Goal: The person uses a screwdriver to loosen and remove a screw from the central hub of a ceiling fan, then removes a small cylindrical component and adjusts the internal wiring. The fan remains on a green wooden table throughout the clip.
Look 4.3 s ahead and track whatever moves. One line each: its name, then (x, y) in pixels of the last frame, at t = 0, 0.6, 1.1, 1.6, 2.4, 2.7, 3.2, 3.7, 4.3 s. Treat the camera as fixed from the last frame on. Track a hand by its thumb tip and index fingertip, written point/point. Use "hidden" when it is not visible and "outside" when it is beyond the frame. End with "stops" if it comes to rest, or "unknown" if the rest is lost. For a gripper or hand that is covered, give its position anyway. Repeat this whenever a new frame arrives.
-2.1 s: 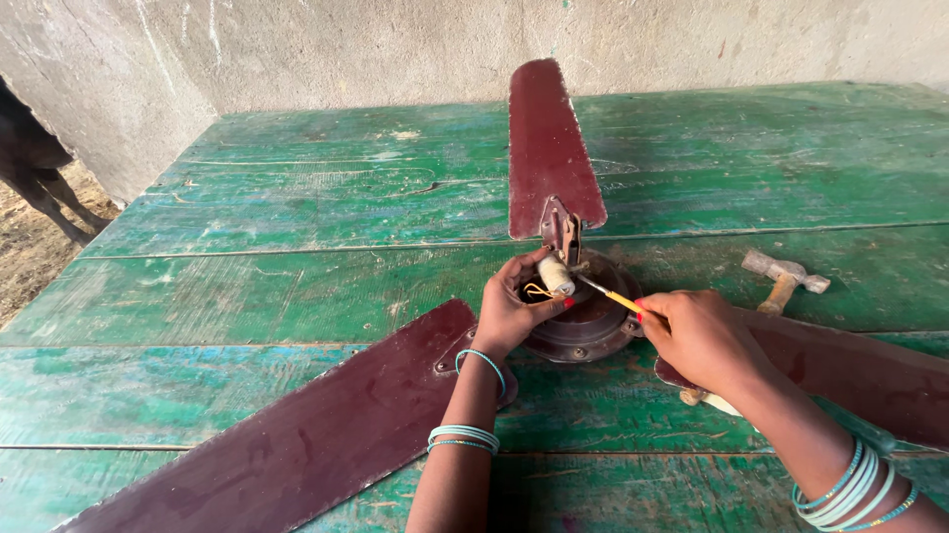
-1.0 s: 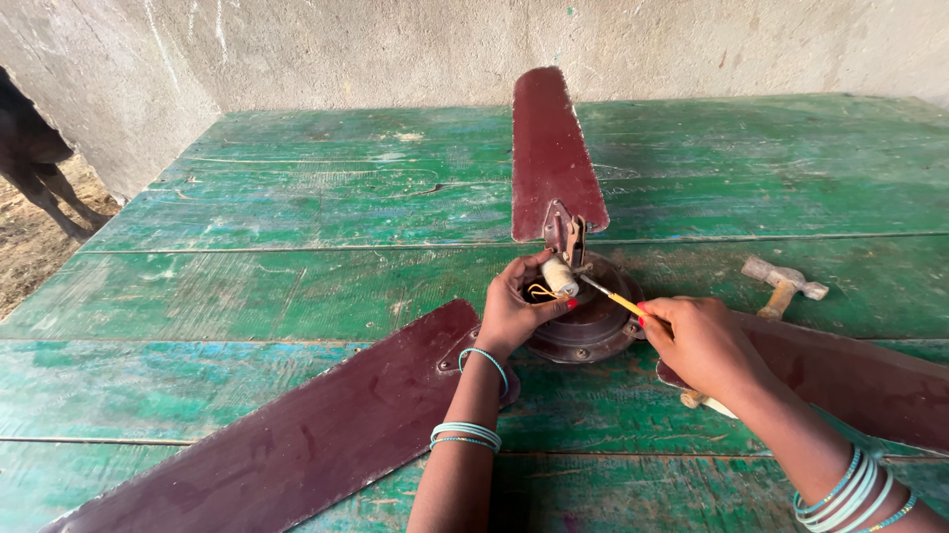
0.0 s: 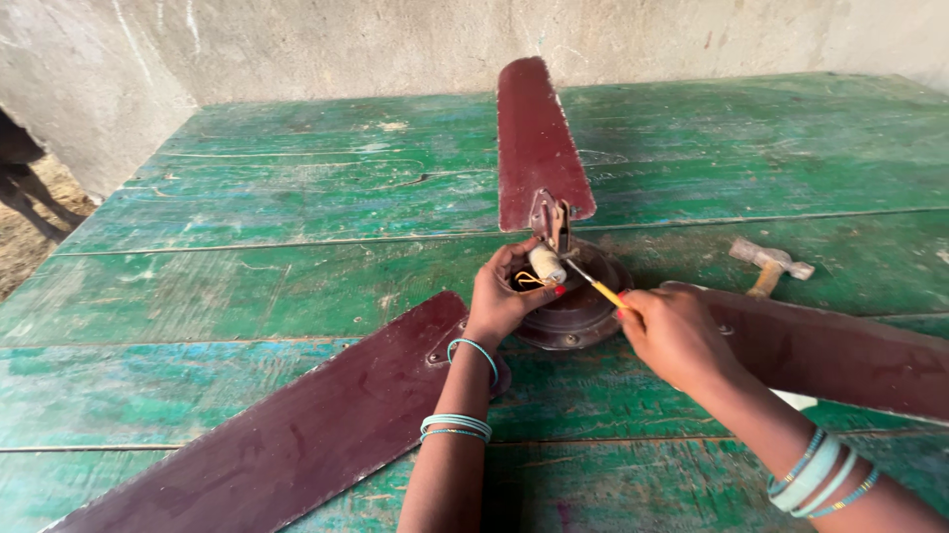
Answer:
yellow screwdriver with green handle: (614, 299) (672, 375) (690, 362) (597, 289) (693, 386) (688, 386) (683, 382) (678, 383) (669, 381)
right hand: (619, 313)/(620, 304) (608, 302)/(605, 309) (609, 296)/(602, 300) (630, 315)/(612, 289) (620, 310)/(603, 313) (614, 311)/(599, 300) (616, 307)/(597, 305) (619, 303)/(597, 307) (606, 296)/(593, 298)

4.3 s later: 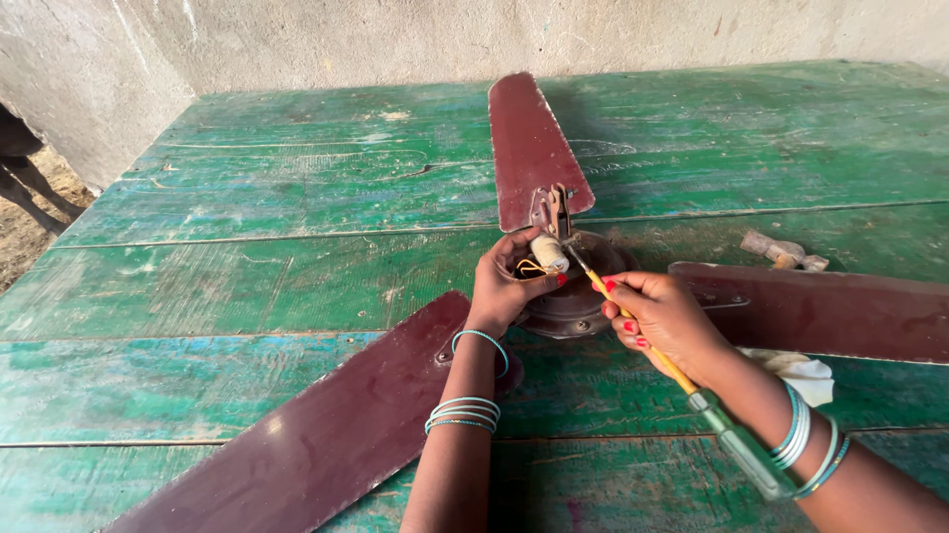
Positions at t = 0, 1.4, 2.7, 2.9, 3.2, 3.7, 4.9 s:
yellow screwdriver with green handle: (676, 375) (702, 355) (675, 395) (677, 396) (684, 382) (692, 327) (694, 384)
right hand: (611, 289)/(598, 291) (639, 306)/(614, 281) (605, 314)/(604, 307) (604, 312)/(606, 305) (604, 299)/(609, 303) (631, 287)/(628, 270) (619, 294)/(617, 324)

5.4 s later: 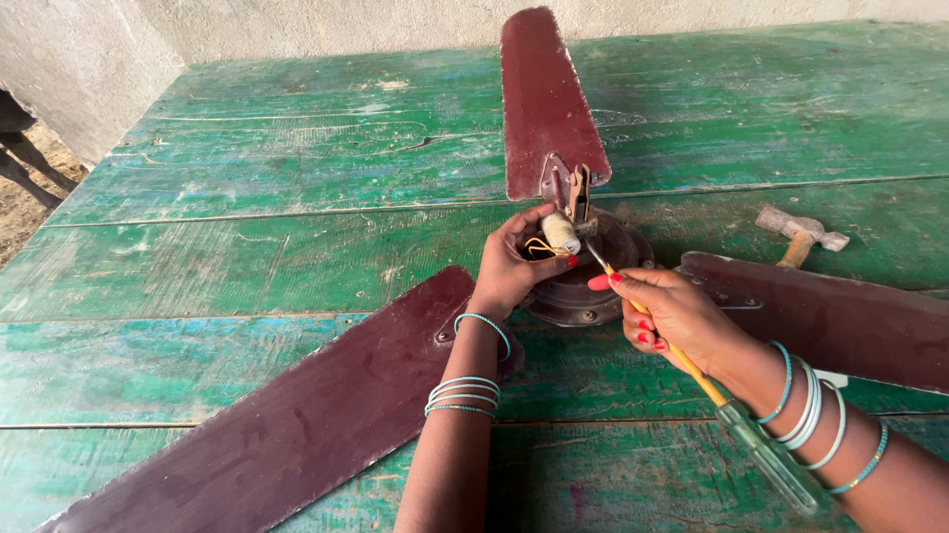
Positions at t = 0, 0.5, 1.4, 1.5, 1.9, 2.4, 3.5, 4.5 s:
yellow screwdriver with green handle: (697, 375) (696, 370) (697, 344) (703, 332) (718, 330) (594, 231) (704, 340) (597, 234)
right hand: (620, 279)/(594, 288) (612, 279)/(594, 287) (603, 263)/(591, 275) (601, 257)/(594, 269) (605, 257)/(621, 268) (639, 250)/(611, 222) (602, 261)/(609, 276) (629, 253)/(626, 248)

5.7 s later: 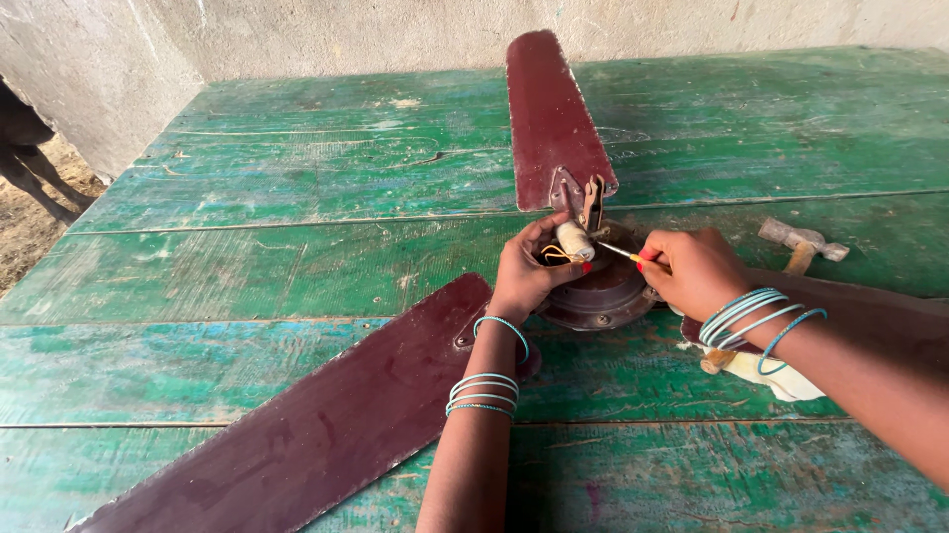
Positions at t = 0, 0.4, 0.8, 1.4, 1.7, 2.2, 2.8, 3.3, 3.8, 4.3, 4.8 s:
yellow screwdriver with green handle: (629, 256) (626, 258) (623, 259) (715, 341) (610, 243) (778, 255) (621, 249) (729, 367) (729, 366) (720, 357) (737, 335)
right hand: (641, 268)/(645, 260) (639, 271)/(643, 264) (632, 271)/(632, 270) (618, 264)/(623, 270) (645, 269)/(635, 256) (636, 256)/(636, 253) (635, 263)/(638, 258) (633, 275)/(631, 277) (619, 272)/(626, 271) (613, 265)/(621, 267) (619, 262)/(624, 256)

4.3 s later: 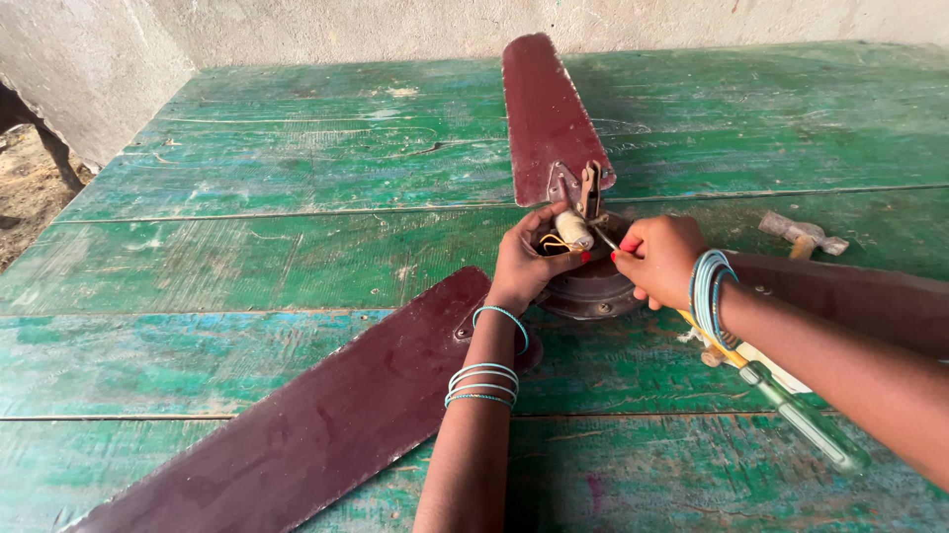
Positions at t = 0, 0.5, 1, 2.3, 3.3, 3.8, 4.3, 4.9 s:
yellow screwdriver with green handle: (721, 349) (738, 329) (610, 233) (759, 347) (619, 249) (616, 245) (787, 284) (772, 235)
right hand: (614, 258)/(623, 260) (620, 255)/(626, 249) (644, 264)/(630, 252) (639, 269)/(639, 261) (635, 263)/(636, 254) (633, 259)/(632, 250) (646, 255)/(635, 248) (631, 256)/(634, 254)

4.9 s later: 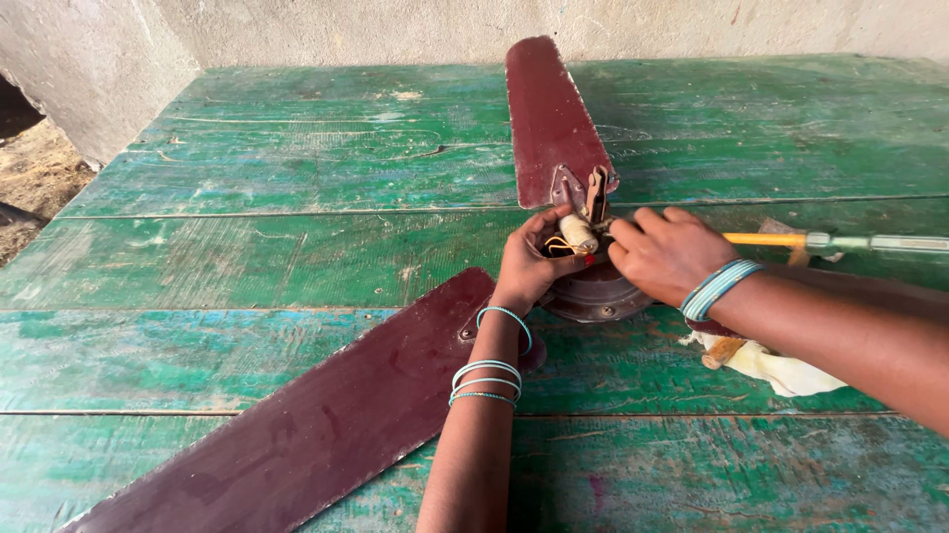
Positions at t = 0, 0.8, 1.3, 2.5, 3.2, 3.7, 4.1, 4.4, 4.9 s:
yellow screwdriver with green handle: (774, 238) (700, 393) (721, 392) stops
right hand: (634, 259)/(637, 256) (618, 372)/(618, 361) (608, 245)/(606, 242) (609, 244)/(612, 229) stops

